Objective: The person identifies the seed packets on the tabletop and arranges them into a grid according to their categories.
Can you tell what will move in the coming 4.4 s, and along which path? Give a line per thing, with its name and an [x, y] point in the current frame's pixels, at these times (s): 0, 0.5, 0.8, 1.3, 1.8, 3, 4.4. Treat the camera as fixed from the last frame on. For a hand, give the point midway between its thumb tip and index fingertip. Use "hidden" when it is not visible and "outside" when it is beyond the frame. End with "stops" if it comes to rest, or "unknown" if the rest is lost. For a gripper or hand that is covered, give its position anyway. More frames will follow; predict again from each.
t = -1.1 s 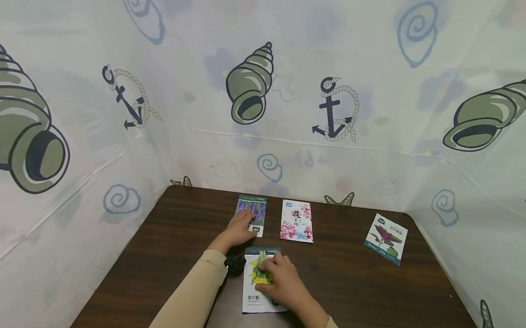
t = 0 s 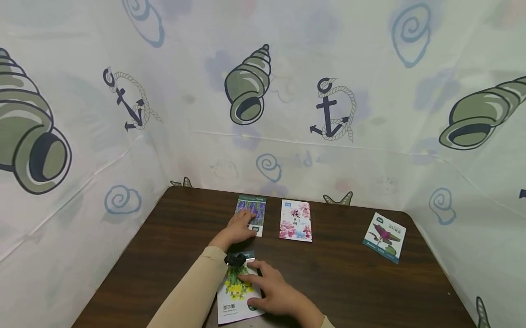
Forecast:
right hand: [235, 288] [235, 290] [234, 291] [254, 265] [287, 247] [369, 230] [361, 234]

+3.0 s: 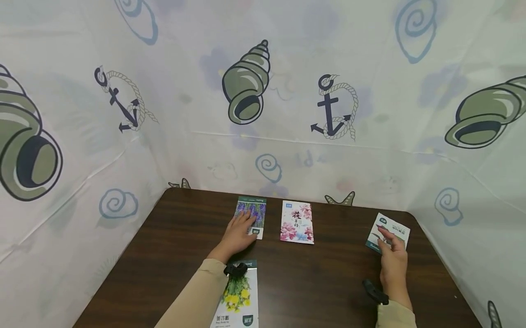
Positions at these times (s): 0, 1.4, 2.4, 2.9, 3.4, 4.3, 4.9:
white seed packet with magenta plant: [387, 238] [384, 237] [372, 238] [368, 239] [366, 244] [357, 259] [348, 270]
right hand: [372, 232] [364, 236] [358, 241] [353, 240] [348, 242] [339, 256] [331, 262]

